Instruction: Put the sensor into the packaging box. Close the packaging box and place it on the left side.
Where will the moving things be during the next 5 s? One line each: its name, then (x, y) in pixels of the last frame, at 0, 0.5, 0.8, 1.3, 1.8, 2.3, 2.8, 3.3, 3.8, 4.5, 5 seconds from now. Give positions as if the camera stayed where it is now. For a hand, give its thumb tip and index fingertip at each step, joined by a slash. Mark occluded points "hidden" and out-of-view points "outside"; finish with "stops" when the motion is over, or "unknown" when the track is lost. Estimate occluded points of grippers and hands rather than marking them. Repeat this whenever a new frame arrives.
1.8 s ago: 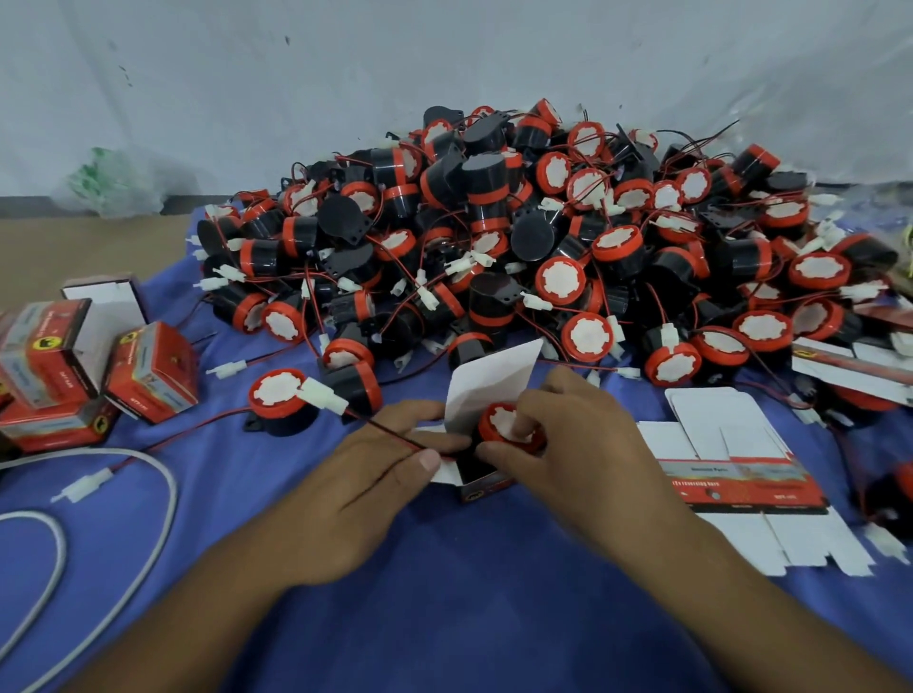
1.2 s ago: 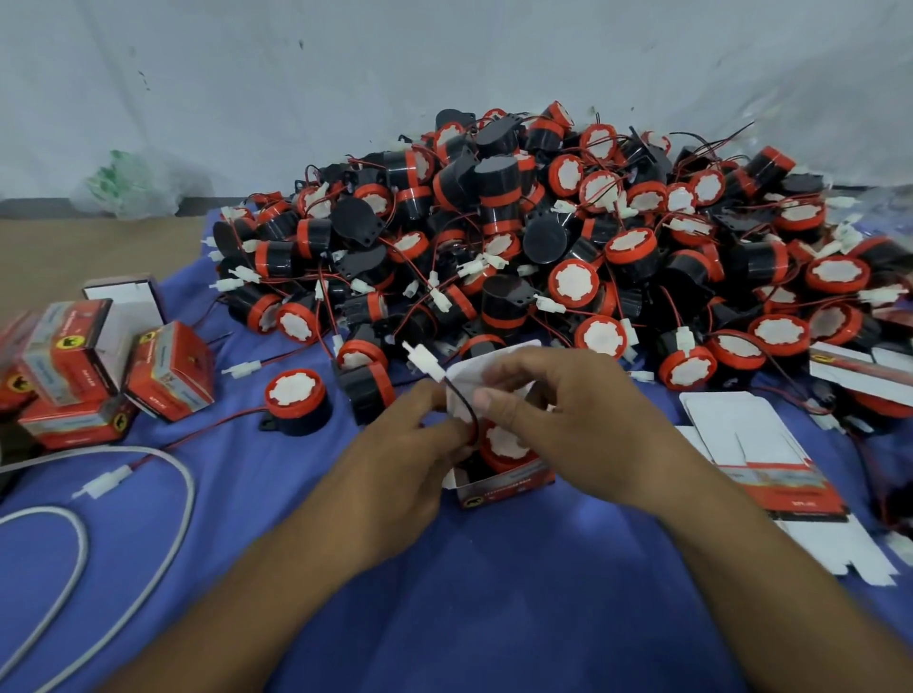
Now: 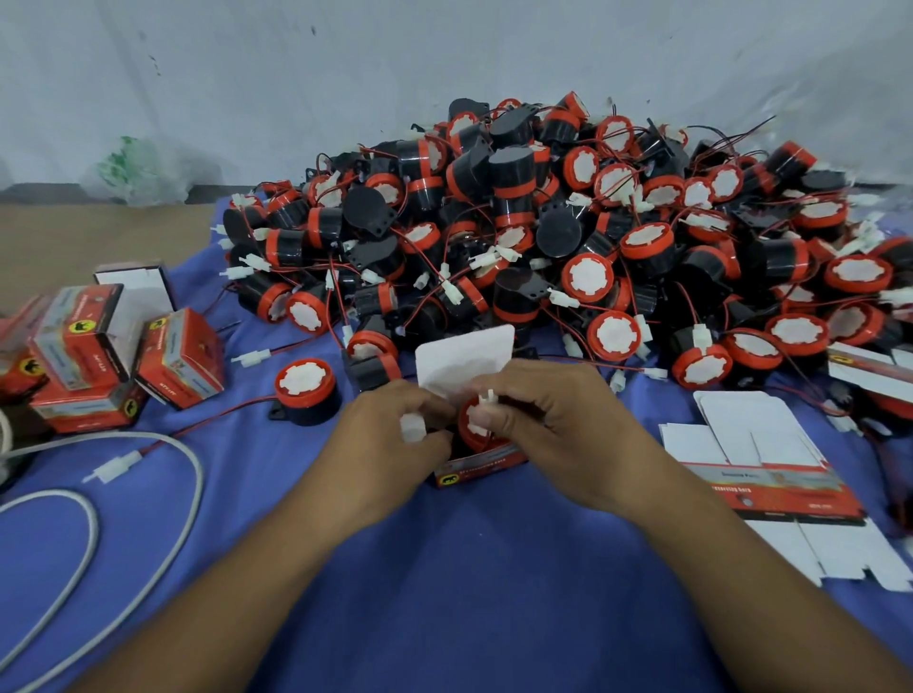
black and red round sensor with wire: (479, 424) hidden hidden hidden (513, 431) (513, 431) hidden hidden hidden hidden hidden
red and white packaging box: (471, 442) (471, 451) (480, 433) (512, 420) (509, 443) (495, 442) (492, 433) (486, 448) (464, 439) (464, 420) (287, 293)
left hand: (441, 434)/(463, 423) (455, 434)/(472, 398) (468, 454)/(457, 381) (491, 444)/(481, 394) (480, 446)/(488, 400) (454, 432)/(448, 380) (478, 464)/(476, 408) (457, 438)/(472, 403) (459, 466)/(466, 423) (452, 452)/(454, 394) (276, 331)/(266, 290)
right hand: (472, 404)/(471, 408) (461, 418)/(465, 421) (468, 432)/(477, 452) (486, 434)/(496, 453) (577, 342)/(562, 341) (488, 421)/(486, 378) (502, 456)/(484, 392) (489, 429)/(466, 393) (478, 478)/(469, 392) (483, 453)/(486, 387) (520, 398)/(523, 351)

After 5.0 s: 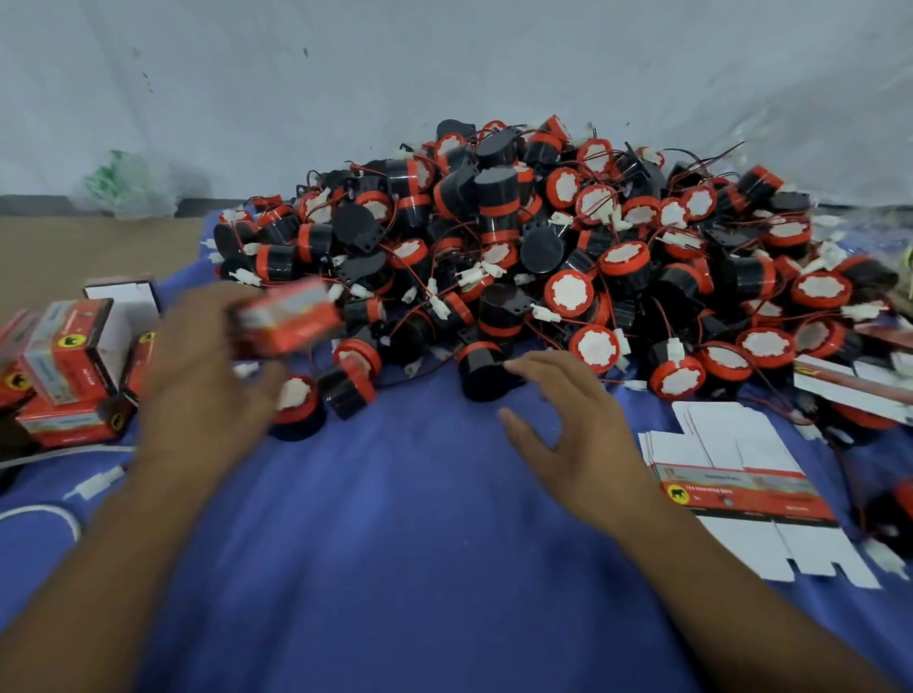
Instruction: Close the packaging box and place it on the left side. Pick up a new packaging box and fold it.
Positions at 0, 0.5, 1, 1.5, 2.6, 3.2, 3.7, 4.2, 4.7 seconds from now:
red and white packaging box: (285, 319) (149, 315) (110, 334) stops
red and white packaging box: (743, 493) (743, 493) (750, 511) (724, 457) (447, 375) (449, 436) (432, 412) (427, 449) (448, 443)
left hand: (267, 346)/(259, 307) (162, 355)/(134, 322) (228, 337)/(200, 306) (396, 423)/(404, 396) (437, 469)/(453, 360) (447, 526)/(446, 363) (428, 410)/(429, 358) (421, 410)/(414, 399) (451, 459)/(440, 368)
right hand: (504, 410)/(507, 364) (541, 411)/(547, 388) (677, 539)/(650, 444) (668, 378)/(652, 386) (427, 468)/(448, 340) (448, 522)/(431, 420) (454, 511)/(447, 437) (494, 503)/(471, 420) (497, 455)/(454, 394)

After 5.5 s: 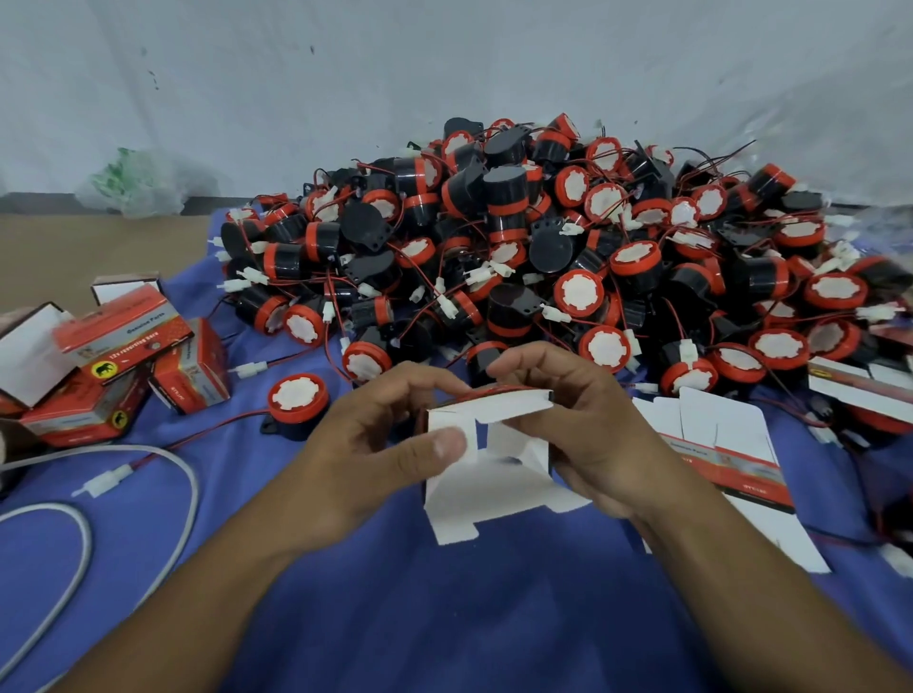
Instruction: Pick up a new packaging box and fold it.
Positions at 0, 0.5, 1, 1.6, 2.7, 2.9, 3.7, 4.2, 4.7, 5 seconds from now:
red and white packaging box: (488, 450) (443, 437) (450, 413) (421, 417) (447, 413) (444, 410) (451, 422) stops
left hand: (464, 427)/(477, 395) (404, 391)/(435, 387) (417, 374)/(452, 368) (409, 378)/(407, 348) (502, 470)/(441, 314) (490, 448)/(419, 317) (505, 445)/(442, 355) (482, 444)/(435, 353) (486, 444)/(426, 353) (484, 438)/(424, 351)
right hand: (490, 414)/(486, 381) (462, 423)/(444, 393) (458, 410)/(453, 368) (456, 405)/(451, 405) (443, 416)/(435, 350) (469, 403)/(445, 342) (459, 399)/(435, 422) (452, 401)/(424, 361) (459, 401)/(455, 328) (450, 398)/(440, 342)

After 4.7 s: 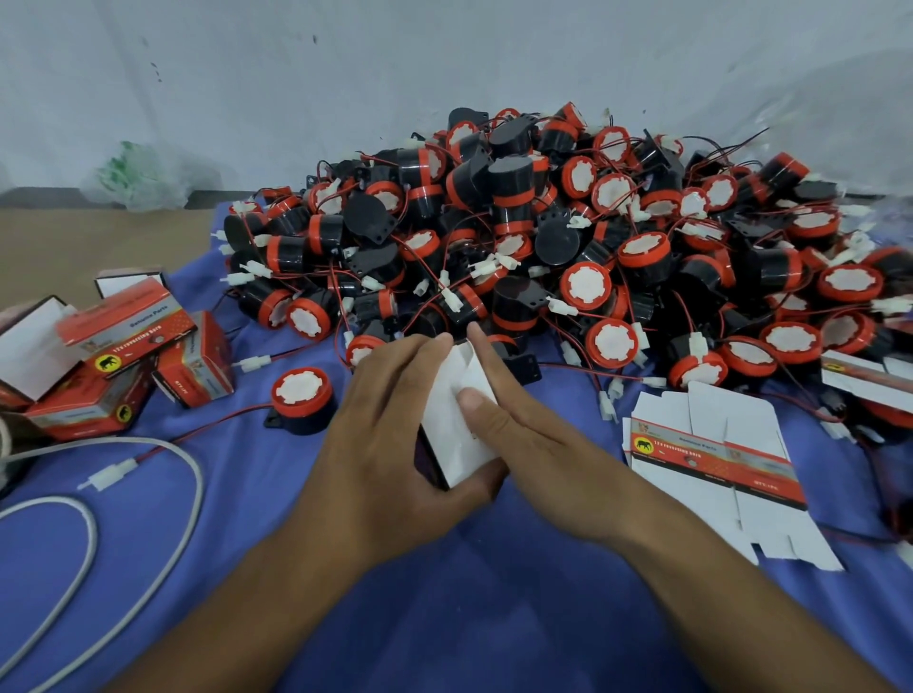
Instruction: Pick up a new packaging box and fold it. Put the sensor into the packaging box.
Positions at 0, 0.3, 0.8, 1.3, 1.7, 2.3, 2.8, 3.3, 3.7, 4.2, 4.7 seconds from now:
red and white packaging box: (459, 414) (457, 414) (489, 382) (467, 412) (464, 412) (464, 412) (464, 412) (464, 412) (465, 415) (483, 414) (485, 420)
black and red round sensor with wire: (302, 399) (302, 399) (302, 399) (302, 399) (357, 386) (429, 369) (535, 339) (485, 391) (473, 400) (488, 420) (485, 444)
left hand: (491, 438)/(430, 346) (489, 433)/(428, 344) (477, 446)/(451, 331) (429, 435)/(409, 400) (381, 377)/(385, 375) (440, 371)/(412, 306) (370, 367)/(380, 372) (391, 377)/(409, 377) (440, 419)/(448, 355) (452, 419)/(449, 375) (449, 391)/(443, 434)
right hand: (464, 395)/(460, 321) (454, 392)/(444, 335) (482, 448)/(465, 350) (492, 401)/(511, 382) (497, 394)/(520, 375) (431, 424)/(454, 325) (500, 366)/(533, 308) (480, 426)/(478, 361) (480, 408)/(483, 415) (468, 433)/(519, 440) (438, 474)/(459, 419)

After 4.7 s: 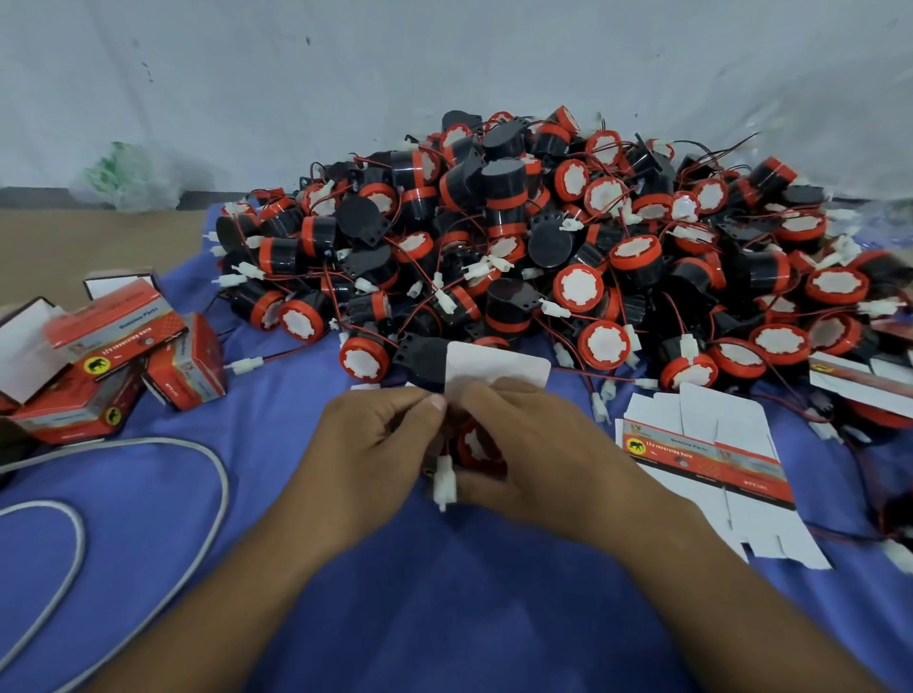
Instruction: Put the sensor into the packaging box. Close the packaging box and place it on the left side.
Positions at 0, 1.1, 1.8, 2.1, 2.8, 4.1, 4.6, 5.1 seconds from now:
red and white packaging box: (478, 421) (472, 441) (464, 454) (462, 454) (478, 465) (493, 458) (483, 455) (490, 447)
black and red round sensor with wire: (478, 446) hidden (474, 444) (474, 444) (486, 470) (499, 446) (499, 446) hidden
left hand: (442, 393)/(436, 435) (445, 432)/(487, 417) (436, 441)/(421, 469) (424, 417)/(426, 392) (463, 461)/(454, 463) (471, 477)/(472, 446) (465, 478)/(472, 441) (461, 466)/(467, 438)
right hand: (431, 476)/(452, 420) (440, 417)/(457, 399) (461, 412)/(477, 422) (466, 398)/(460, 395) (467, 427)/(452, 440) (574, 417)/(557, 348) (485, 438)/(502, 372) (504, 466)/(480, 414)

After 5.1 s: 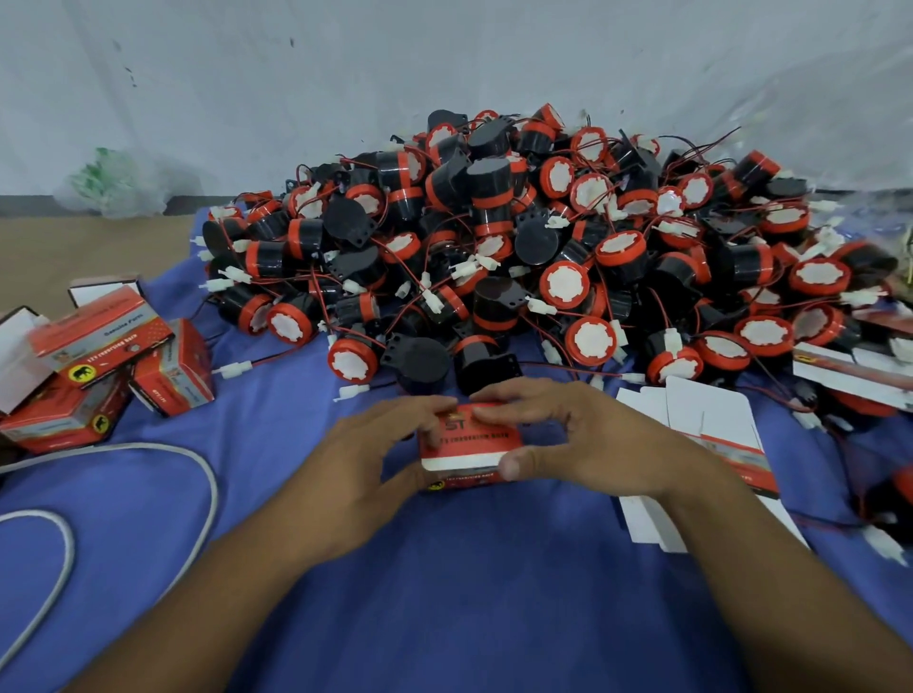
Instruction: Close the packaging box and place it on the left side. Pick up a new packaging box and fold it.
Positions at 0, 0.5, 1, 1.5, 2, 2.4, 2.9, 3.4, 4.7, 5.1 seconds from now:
red and white packaging box: (469, 444) (456, 451) (453, 445) (445, 444) (23, 338) (3, 308) stops
red and white packaging box: (718, 457) (718, 457) (718, 457) (718, 457) (718, 457) (692, 462) (682, 459) (625, 344) (436, 447) (433, 431)
left hand: (448, 464)/(453, 436) (440, 444)/(454, 405) (436, 460)/(454, 417) (443, 488)/(455, 403) (165, 356)/(127, 317) (184, 363)/(83, 298) (267, 343)/(256, 316) (450, 444)/(456, 377) (460, 493)/(449, 338) (474, 474)/(432, 324)
right hand: (490, 463)/(466, 412) (476, 432)/(456, 379) (471, 446)/(449, 408) (469, 446)/(458, 397) (552, 370)/(541, 374) (652, 467)/(648, 397) (615, 490)/(627, 413) (635, 318)/(634, 351) (448, 406)/(441, 391) (471, 377)/(459, 376)

